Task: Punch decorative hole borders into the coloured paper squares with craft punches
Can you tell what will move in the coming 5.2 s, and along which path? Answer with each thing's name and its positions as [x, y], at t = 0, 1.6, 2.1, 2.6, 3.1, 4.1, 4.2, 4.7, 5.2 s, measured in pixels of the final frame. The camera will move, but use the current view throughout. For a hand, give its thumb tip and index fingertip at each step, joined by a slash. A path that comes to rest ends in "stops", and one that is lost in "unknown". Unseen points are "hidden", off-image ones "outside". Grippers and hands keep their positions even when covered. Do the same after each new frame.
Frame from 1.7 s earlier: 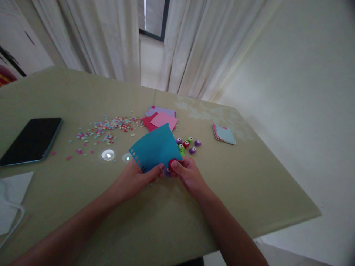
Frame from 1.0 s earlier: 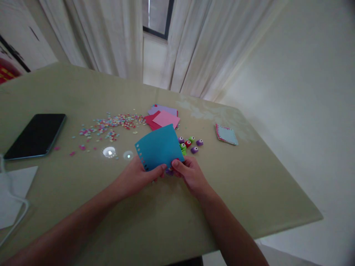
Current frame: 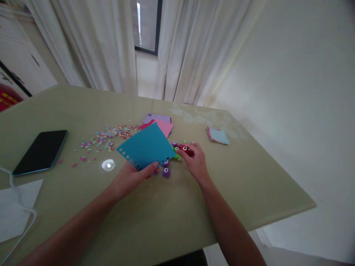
blue paper square: [146, 147] [193, 131] [190, 128] [196, 130] [190, 128] [159, 133] [152, 134] [148, 129] [226, 126]
bunch of coloured craft punches: [172, 157] [173, 163] [180, 155] [183, 150] [179, 152] [163, 162] [156, 163] [133, 160] [131, 152]
left hand: [159, 163]/[152, 170] [161, 172]/[160, 151] [172, 171]/[172, 151] [174, 157]/[178, 152] [175, 170]/[171, 149] [165, 164]/[161, 149] [158, 164]/[154, 149] [142, 167]/[136, 148] [138, 152]/[141, 142]
right hand: [177, 149]/[178, 145] [201, 141]/[197, 143] [193, 131]/[194, 129] [200, 134]/[198, 137] [192, 131]/[192, 135] [164, 136]/[165, 140] [156, 136]/[158, 140] [154, 135]/[154, 139] [227, 140]/[223, 143]

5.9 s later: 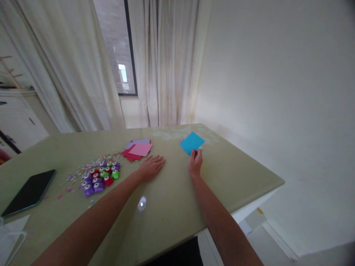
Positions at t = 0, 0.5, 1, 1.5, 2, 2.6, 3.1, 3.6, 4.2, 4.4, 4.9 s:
blue paper square: [192, 143] [188, 144] [184, 146] [180, 146] [179, 147] [181, 147] [180, 147] [179, 148] [178, 150] stops
white cable: [25, 234] [25, 234] [25, 234] [25, 234] [17, 229] [7, 223] [35, 215] [29, 214] [22, 214] [8, 219] outside
left hand: [161, 165]/[166, 162] [138, 214]/[150, 196] [88, 241]/[99, 214] [92, 218]/[98, 199] [75, 211]/[71, 215] [65, 202]/[70, 202] [76, 187]/[79, 179] unknown
right hand: [194, 150]/[194, 153] [190, 149]/[190, 151] [187, 149]/[187, 152] [183, 151]/[184, 153] [183, 151]/[183, 154] [183, 151]/[184, 154] [183, 152]/[184, 154] [182, 152]/[183, 155] stops

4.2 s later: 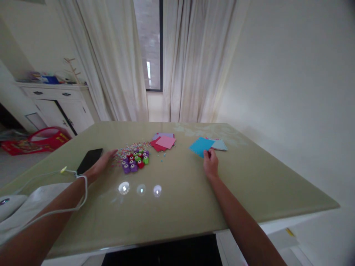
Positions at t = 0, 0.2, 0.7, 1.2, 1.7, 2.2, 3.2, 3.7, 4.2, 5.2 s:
blue paper square: [202, 147] [202, 146] [201, 146] [200, 147] [197, 148] [196, 148] [195, 149] [196, 148] [197, 149] [174, 158]
white cable: [86, 177] [79, 179] [67, 181] [92, 174] [95, 167] [106, 158] [102, 159] [96, 170] [100, 176] [112, 188]
left hand: [112, 148]/[117, 148] [106, 148]/[113, 147] [97, 145]/[110, 144] [122, 145]/[120, 143] [122, 137]/[128, 141] [132, 137]/[136, 142] [135, 137]/[139, 141] [126, 142]/[131, 148] [121, 147]/[124, 150] [158, 155]/[164, 157]
right hand: [205, 150]/[205, 153] [205, 150]/[205, 153] [205, 150]/[205, 154] [204, 151]/[205, 155] [201, 151]/[203, 155] [200, 151]/[202, 156] [199, 151]/[202, 156] [200, 151]/[202, 156] [200, 151]/[201, 155] [183, 162]/[186, 167]

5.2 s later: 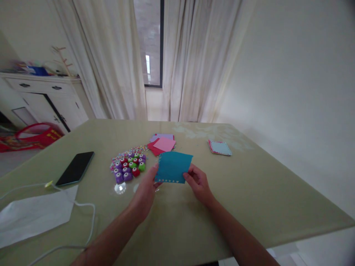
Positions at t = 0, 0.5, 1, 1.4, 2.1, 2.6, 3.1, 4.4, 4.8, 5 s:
blue paper square: [173, 168] [168, 170] [160, 163] [163, 163] [156, 159] [160, 160] [159, 160] [163, 164] [162, 165] [159, 168]
red craft punch: [135, 172] [135, 172] [161, 168] [182, 165] [183, 164] [178, 169] [178, 168] [181, 167] [180, 168] [178, 170]
left hand: [155, 165]/[161, 166] [157, 168]/[158, 175] [149, 166]/[154, 179] [157, 165]/[153, 166] [156, 167]/[151, 165] [160, 168]/[154, 168] [159, 167]/[153, 170] [164, 173]/[162, 177] [165, 173]/[164, 177] [166, 174]/[165, 173]
right hand: [184, 173]/[187, 178] [169, 168]/[170, 173] [152, 186]/[153, 185] [177, 169]/[176, 166] [182, 163]/[180, 159] [177, 170]/[176, 168] [177, 171]/[177, 167] [180, 164]/[180, 164] [179, 166]/[179, 166] [177, 168]/[176, 169]

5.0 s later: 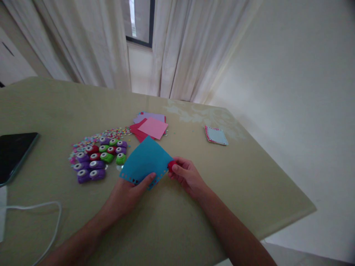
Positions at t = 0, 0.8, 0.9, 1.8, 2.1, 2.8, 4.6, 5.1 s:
blue paper square: [146, 162] [151, 161] [149, 159] [147, 159] [146, 159] [147, 159] [175, 184] [165, 192]
red craft punch: [172, 166] [168, 173] [167, 173] [167, 174] [167, 173] [167, 174] [177, 151] [178, 151]
left hand: [155, 171]/[154, 168] [157, 176]/[156, 169] [157, 174]/[154, 175] [153, 172]/[152, 177] [153, 172]/[149, 176] [153, 173]/[149, 176] [171, 205]/[165, 207] [164, 193]/[163, 190]
right hand: [172, 166]/[169, 163] [162, 178]/[163, 175] [162, 178]/[164, 176] [164, 176]/[163, 178] [164, 174]/[163, 176] [163, 173]/[162, 177] [171, 161]/[171, 162] unknown

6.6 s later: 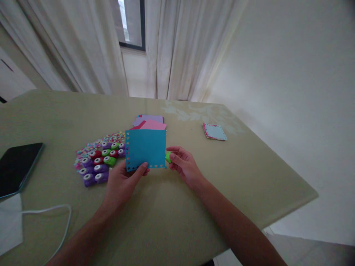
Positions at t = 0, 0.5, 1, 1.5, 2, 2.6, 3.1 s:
blue paper square: [146, 149] [148, 151] [149, 153] [149, 153] [149, 152] [141, 150] [155, 156]
green craft punch: [169, 157] [164, 164] [161, 170] [161, 170] [160, 171] [164, 168] hidden
left hand: [148, 164]/[145, 167] [151, 166]/[147, 173] [155, 169]/[152, 177] [155, 169]/[152, 176] [156, 169]/[152, 176] [151, 166]/[147, 171] [158, 173]/[156, 181]
right hand: [169, 155]/[167, 151] [161, 165]/[161, 163] [156, 171]/[158, 174] [156, 171]/[158, 174] [155, 171]/[158, 175] [159, 171]/[162, 165] [174, 153]/[172, 152]

